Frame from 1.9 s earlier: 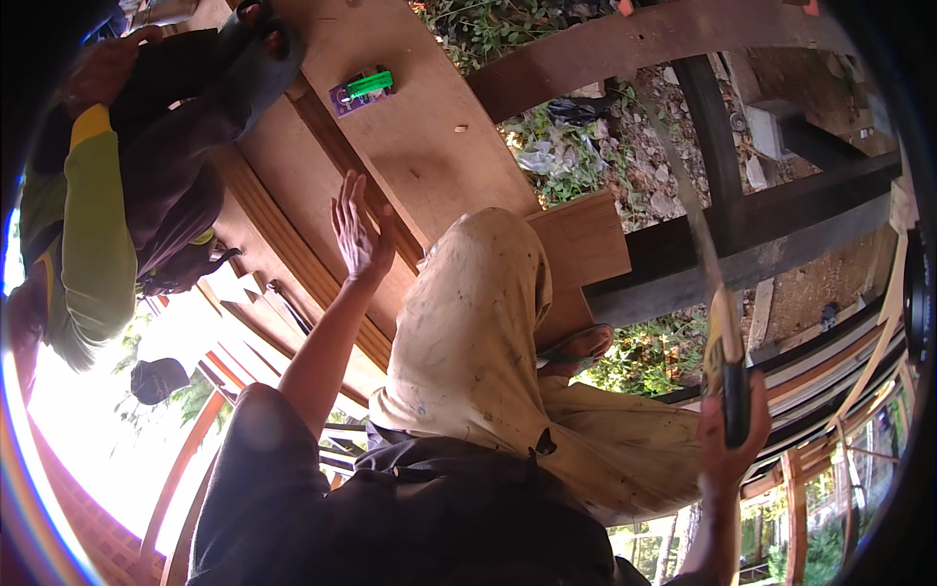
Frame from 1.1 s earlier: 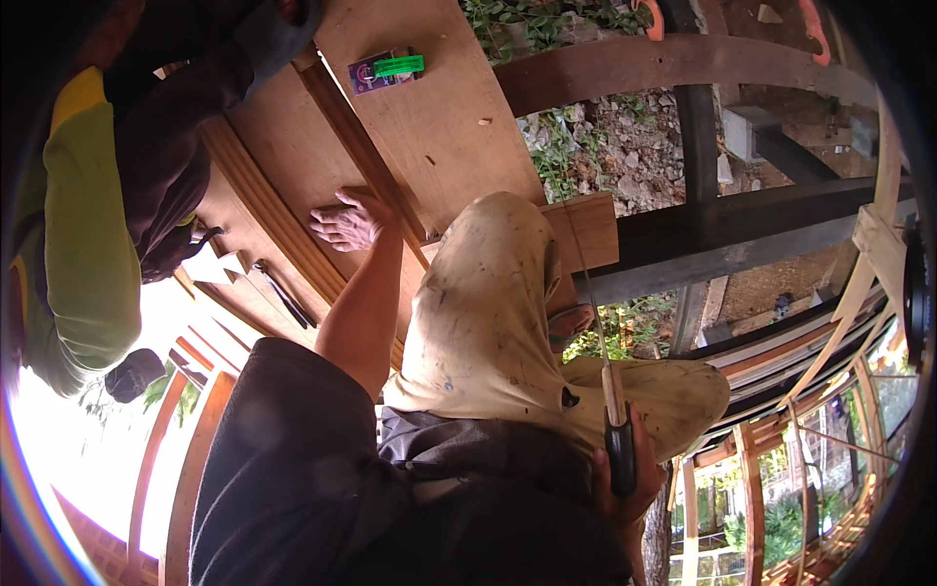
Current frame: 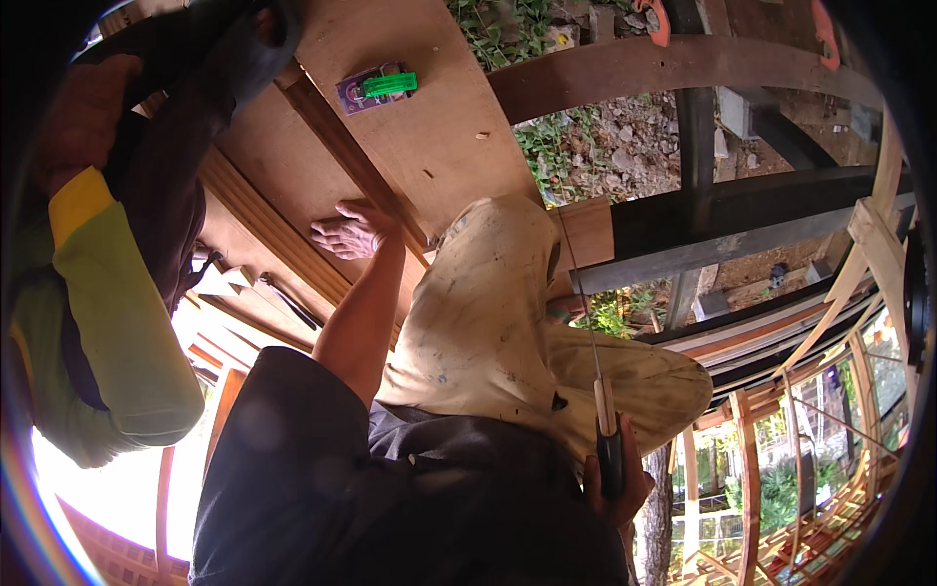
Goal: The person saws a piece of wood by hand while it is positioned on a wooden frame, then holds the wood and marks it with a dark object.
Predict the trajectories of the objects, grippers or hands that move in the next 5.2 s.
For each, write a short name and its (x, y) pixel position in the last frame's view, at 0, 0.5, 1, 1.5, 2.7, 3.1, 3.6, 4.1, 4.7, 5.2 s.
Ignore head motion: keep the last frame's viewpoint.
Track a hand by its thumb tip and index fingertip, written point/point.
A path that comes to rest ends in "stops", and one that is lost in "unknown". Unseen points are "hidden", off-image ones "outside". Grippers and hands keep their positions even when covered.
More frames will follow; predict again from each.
hand saw with black and tan handle: (597, 369) (598, 373) (599, 373) (600, 373) (616, 346) (634, 354) (678, 392) (656, 454) (609, 387) (663, 399)
right hand: (595, 457)/(628, 416) (592, 460)/(627, 419) (595, 458)/(628, 419) (597, 459)/(629, 418) (605, 442)/(638, 396) (623, 425)/(648, 390) (641, 417)/(680, 398) (625, 478)/(659, 464) (599, 441)/(627, 425) (627, 457)/(651, 430)

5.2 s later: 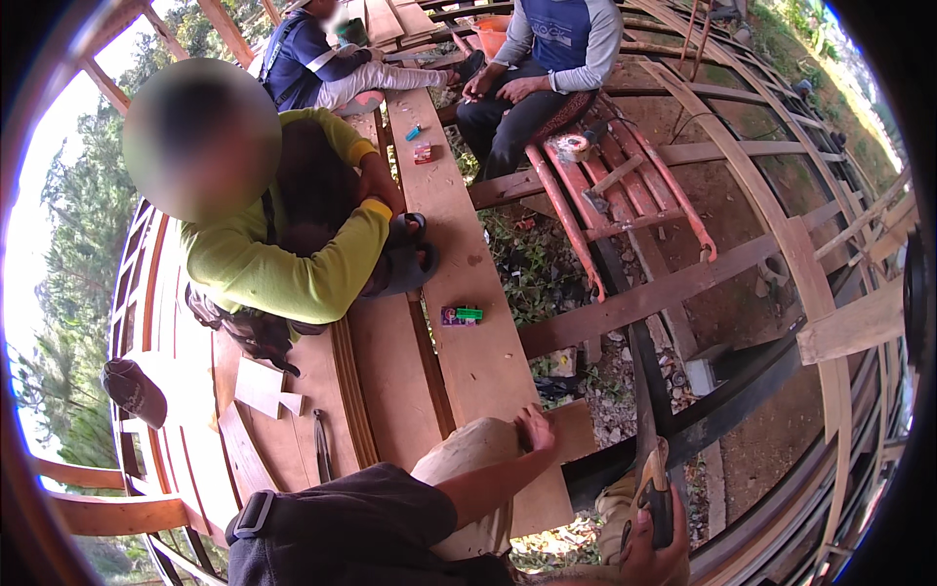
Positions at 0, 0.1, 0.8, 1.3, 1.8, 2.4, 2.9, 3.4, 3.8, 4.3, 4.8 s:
hand saw with black and tan handle: (649, 447) (669, 449) (650, 460) (630, 466) (598, 470) (587, 474) (589, 467) (584, 462) (593, 463) (574, 463) (590, 467)
left hand: (552, 411)/(539, 406) (569, 418)/(558, 411) (557, 416)/(553, 404) (560, 408)/(556, 414) (560, 411)/(558, 416) (548, 423)/(535, 431) (558, 412)/(551, 435) stops
right hand: (643, 517)/(660, 506) (653, 519)/(680, 503) (653, 527)/(676, 510) (640, 520)/(659, 503) (607, 521)/(632, 498) (591, 531)/(617, 506) (586, 521)/(613, 488) (589, 513)/(613, 487) (591, 512)/(616, 487) (583, 515)/(611, 487) (586, 519)/(618, 492)

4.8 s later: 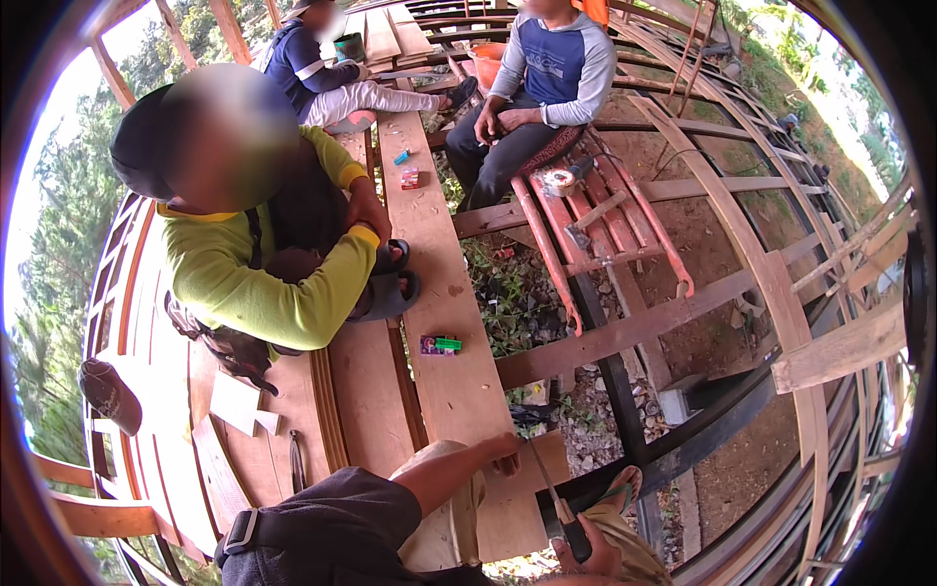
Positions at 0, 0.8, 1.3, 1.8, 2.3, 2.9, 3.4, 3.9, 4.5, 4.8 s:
left hand: (524, 437)/(518, 467) (522, 437)/(515, 466) (524, 438)/(519, 466) (522, 442)/(519, 466) (524, 441)/(517, 466) (525, 442)/(517, 468) (525, 441)/(513, 468) (518, 448)/(510, 466) (524, 444)/(515, 466) (503, 449)/(497, 461)

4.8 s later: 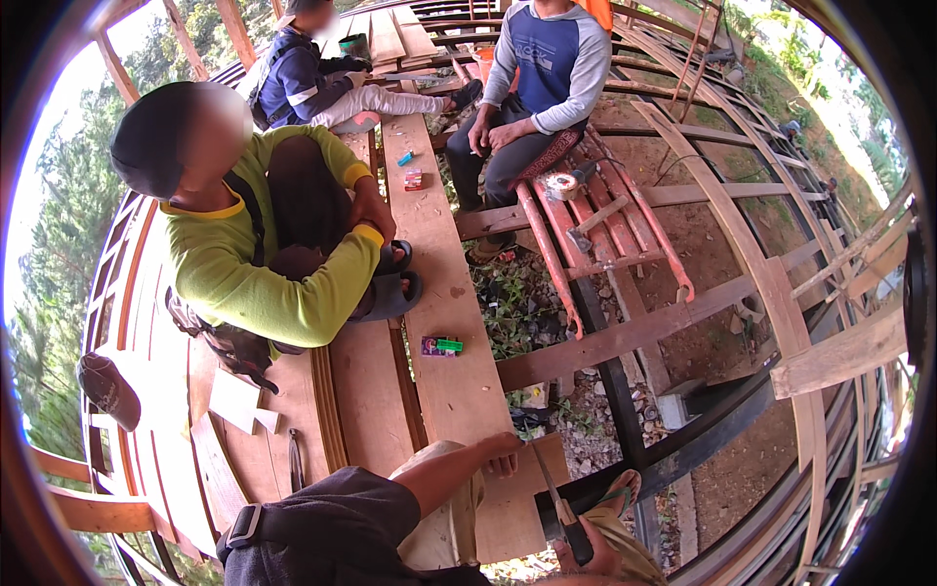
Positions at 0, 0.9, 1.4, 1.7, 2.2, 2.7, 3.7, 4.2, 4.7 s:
left hand: (515, 456)/(508, 467) (520, 462)/(517, 471) (519, 468)/(526, 476) (525, 471)/(534, 480) (525, 469)/(534, 478) (520, 462)/(518, 471) stops

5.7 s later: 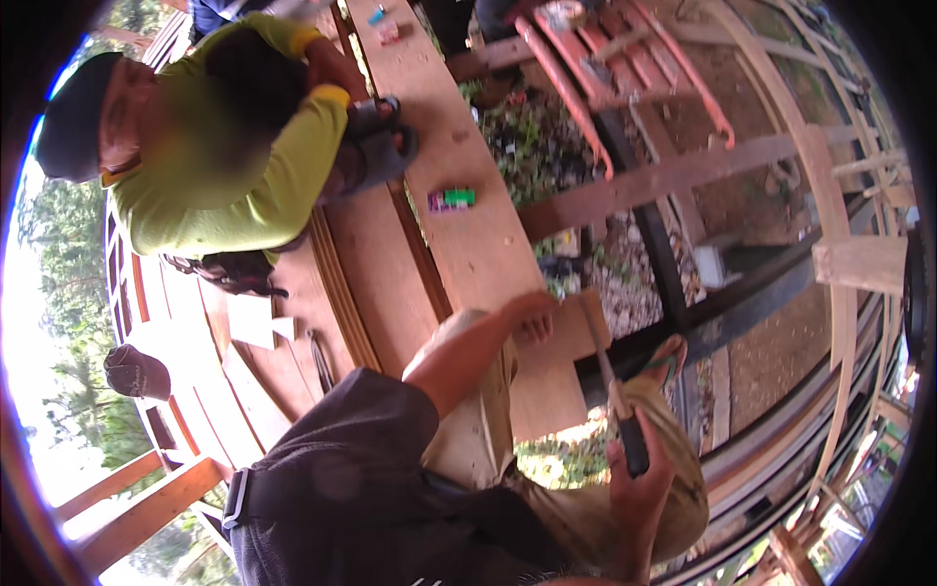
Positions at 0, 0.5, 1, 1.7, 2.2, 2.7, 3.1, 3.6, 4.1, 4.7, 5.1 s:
hand saw with black and tan handle: (611, 381) (625, 382) (609, 385) (607, 392) (599, 374) (606, 368) (601, 371) (592, 348) (585, 332) (593, 343) (587, 317)
left hand: (563, 306)/(552, 337) (567, 311)/(557, 344) (570, 310)/(557, 343) (559, 315)/(555, 339) (560, 318)/(557, 338) (553, 295)/(540, 291) (555, 291)/(527, 266) stops
right hand: (614, 444)/(640, 412) (629, 443)/(654, 413) (612, 447)/(641, 416) (607, 456)/(634, 416) (605, 435)/(624, 400) (615, 422)/(632, 387) (608, 427)/(627, 392) (597, 407)/(616, 372) (588, 380)/(605, 353) (599, 391)/(615, 357) (588, 358)/(604, 333)

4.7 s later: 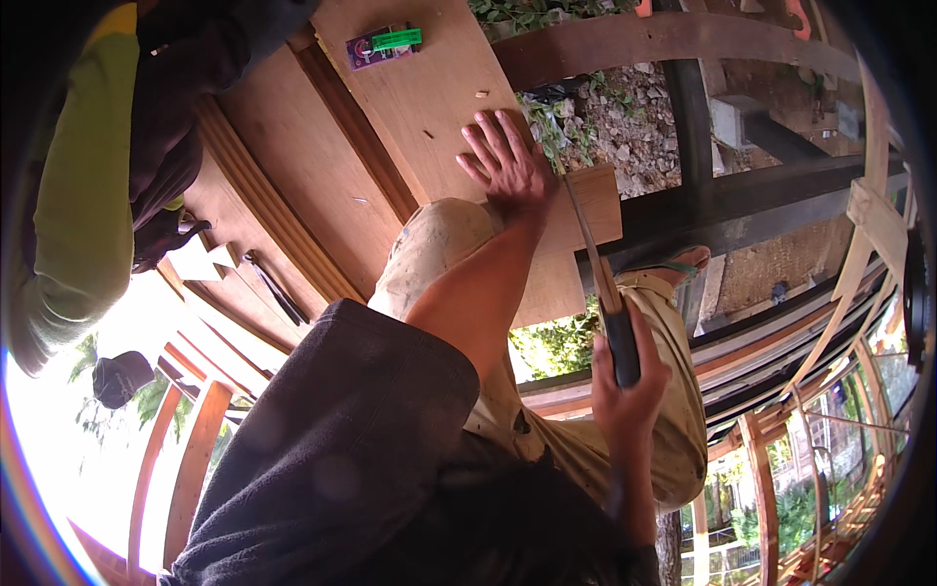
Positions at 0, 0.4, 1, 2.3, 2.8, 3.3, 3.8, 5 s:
hand saw with black and tan handle: (599, 267) (591, 216) (588, 216) (620, 351) (619, 345) (601, 302) (594, 273) (620, 320)
right hand: (601, 344)/(630, 298) (590, 282)/(615, 244) (587, 275)/(611, 241) (619, 443)/(658, 393) (626, 414)/(657, 368) (614, 379)/(640, 341) (612, 335)/(632, 303) (634, 396)/(660, 353)

